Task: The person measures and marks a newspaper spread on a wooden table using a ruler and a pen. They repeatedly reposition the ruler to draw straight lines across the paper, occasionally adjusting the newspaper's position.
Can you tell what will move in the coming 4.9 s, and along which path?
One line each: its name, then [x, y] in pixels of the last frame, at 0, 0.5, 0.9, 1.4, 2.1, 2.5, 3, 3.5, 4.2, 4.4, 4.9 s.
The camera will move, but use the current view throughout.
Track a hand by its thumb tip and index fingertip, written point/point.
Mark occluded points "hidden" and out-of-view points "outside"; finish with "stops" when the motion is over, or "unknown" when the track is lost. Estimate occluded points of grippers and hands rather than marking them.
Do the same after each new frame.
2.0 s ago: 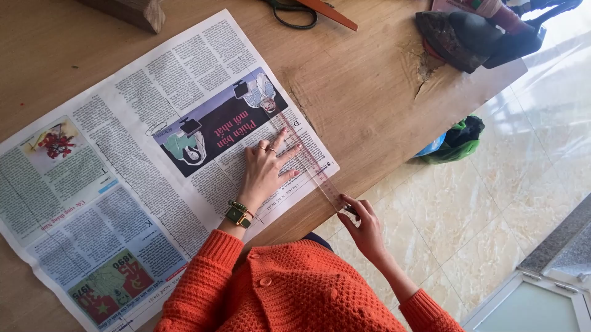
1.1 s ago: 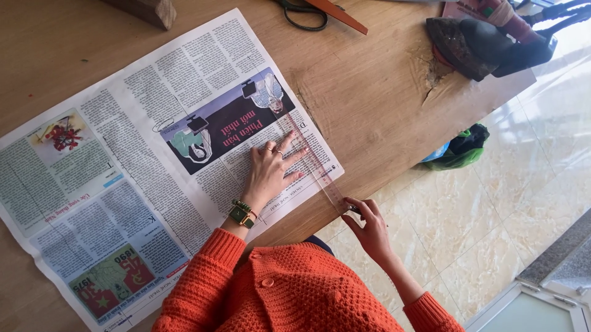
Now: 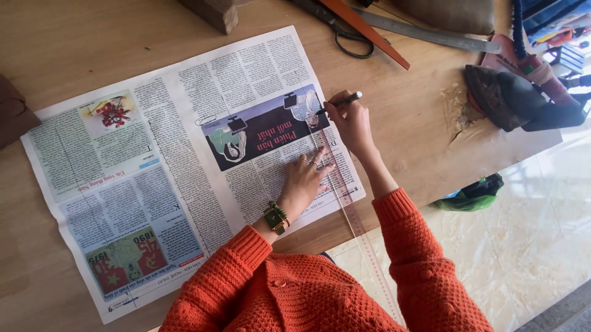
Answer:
clear ruler with red markings: [356, 223] [354, 223] [357, 227] [373, 251] [383, 250] [383, 252] [388, 253] stops
black pen: [340, 102] [328, 104] [342, 102] [367, 230] [372, 231] [375, 235] [378, 244] [377, 242] [375, 242] [376, 241] [395, 167]
left hand: [328, 184]/[331, 168] [327, 184]/[331, 167] [325, 184]/[330, 167] [344, 214]/[357, 191] [341, 208]/[348, 184] [339, 211]/[350, 190] [336, 209]/[347, 200] stops
right hand: [325, 104]/[329, 102] [315, 108]/[318, 104] [331, 106]/[338, 107] [357, 231]/[369, 212] [366, 237]/[376, 216] [369, 241]/[378, 220] [372, 248]/[379, 228] [372, 246]/[379, 226] [371, 246]/[378, 227] [371, 247]/[378, 226] [383, 161]/[372, 165]

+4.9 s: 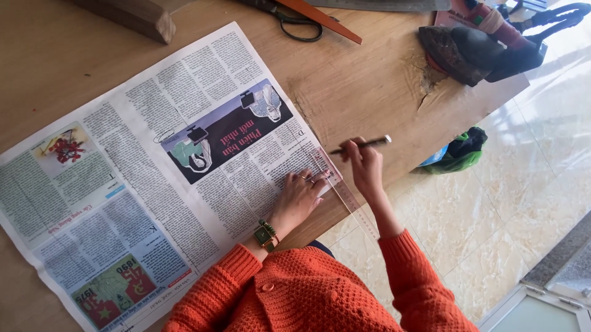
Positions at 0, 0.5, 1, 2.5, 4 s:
clear ruler with red markings: [373, 235] [372, 237] [373, 235] [346, 169] [345, 170]
black pen: [362, 145] [336, 136] [359, 220] [337, 174] [334, 176]
left hand: [319, 198]/[325, 184] [319, 198]/[324, 182] [321, 199]/[325, 182] [289, 144]/[280, 116] [297, 149]/[282, 121]
right hand: [349, 141]/[340, 147] [321, 140]/[325, 140] [350, 227]/[358, 201] [341, 176]/[343, 159] [339, 177]/[340, 162]

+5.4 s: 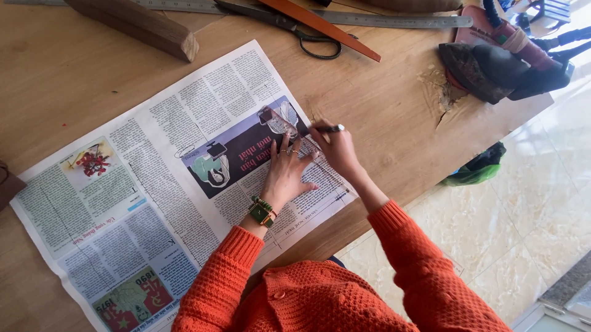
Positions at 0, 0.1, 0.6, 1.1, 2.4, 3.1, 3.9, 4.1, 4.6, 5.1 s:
clear ruler with red markings: [353, 187] [354, 188] [361, 194] [317, 241] [276, 260] [274, 258] [274, 253] stops
black pen: [325, 130] [344, 145] [385, 205] [351, 279] [310, 285] [307, 281] [308, 277] [312, 272] [309, 256] [308, 263]
left hand: [317, 188]/[315, 155] [319, 188]/[315, 156] [313, 182]/[314, 155] [275, 219]/[259, 194] [245, 236]/[228, 196] [246, 235]/[227, 193] [249, 236]/[226, 196] stops
right hand: [309, 131]/[310, 127] [328, 148]/[329, 146] [379, 211]/[393, 205] [338, 276]/[339, 281] [299, 282]/[303, 276] [299, 281]/[304, 274] [299, 274]/[305, 266] [304, 273]/[308, 264] [301, 263]/[309, 248] [301, 267]/[307, 252]

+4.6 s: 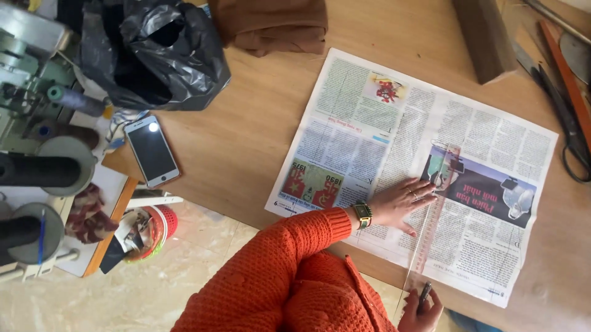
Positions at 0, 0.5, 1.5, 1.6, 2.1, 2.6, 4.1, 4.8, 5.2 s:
clear ruler with red markings: [418, 266] [418, 265] [416, 266] [417, 266] [416, 265] [417, 269] [412, 280] stops
black pen: [424, 296] [421, 299] [416, 299] [418, 298] [418, 297] [418, 302] [412, 308] stops
left hand: [414, 237]/[435, 195] [415, 238]/[437, 199] [423, 225]/[440, 198] [423, 225]/[441, 197] [426, 226]/[442, 199] [429, 226]/[441, 199] [428, 224]/[434, 210] [427, 226]/[433, 214] [420, 222]/[439, 211]
right hand: [414, 292]/[428, 291] [413, 295]/[426, 292] [410, 295]/[423, 289] [410, 295]/[424, 289] [410, 294]/[424, 290] [412, 298]/[424, 294] [407, 299]/[407, 297] stops

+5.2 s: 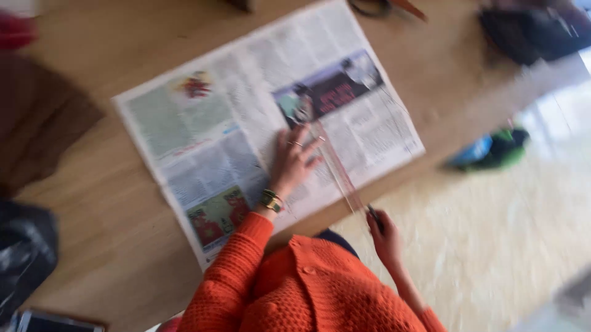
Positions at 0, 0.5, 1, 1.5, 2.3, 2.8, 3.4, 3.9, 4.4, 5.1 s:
clear ruler with red markings: [353, 200] [355, 197] [355, 196] [354, 198] [353, 197] [353, 195] [353, 196] [353, 200] [347, 191] [345, 188]
black pen: [375, 218] [382, 205] [383, 212] [378, 217] [377, 217] [376, 213] [375, 212] [397, 149] [318, 72] [309, 73]
left hand: [322, 158]/[324, 138] [319, 161]/[319, 141] [323, 160]/[322, 138] [325, 156]/[323, 133] [326, 156]/[322, 132] [329, 154]/[318, 126] [329, 155]/[317, 125] [330, 152]/[316, 128] [332, 155]/[310, 118] [331, 153]/[311, 116]
right hand: [368, 216]/[369, 216] [363, 194]/[364, 192] [374, 211]/[373, 211] [368, 214]/[369, 212] [367, 215]/[367, 213] [367, 213]/[369, 210] [367, 211]/[369, 209] [385, 141]/[373, 139] [299, 80]/[300, 79] [297, 82]/[299, 81]

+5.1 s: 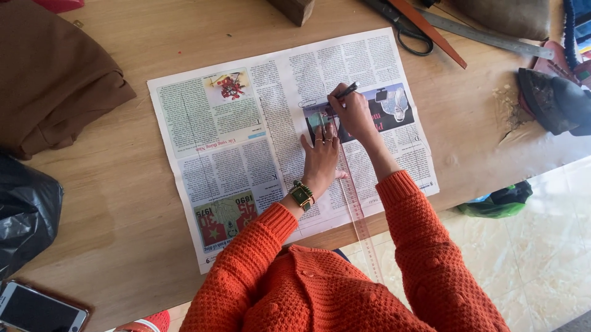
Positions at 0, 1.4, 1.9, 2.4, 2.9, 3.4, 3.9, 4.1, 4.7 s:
clear ruler with red markings: [356, 214] [363, 221] [359, 217] [319, 242] [308, 242] [312, 246] stops
black pen: [342, 94] [385, 241] [378, 244] [337, 276] [327, 270] [331, 263] stops
left hand: [348, 176]/[335, 137] [347, 173]/[333, 129] [297, 186]/[288, 154] [287, 177]/[285, 159] [293, 182]/[287, 153] [294, 186]/[289, 163] [293, 187]/[291, 170] stops
right hand: [328, 100]/[329, 99] [373, 239]/[375, 240] [367, 242]/[367, 240] [329, 271]/[331, 269] [319, 266]/[320, 268] [323, 264]/[324, 263] stops

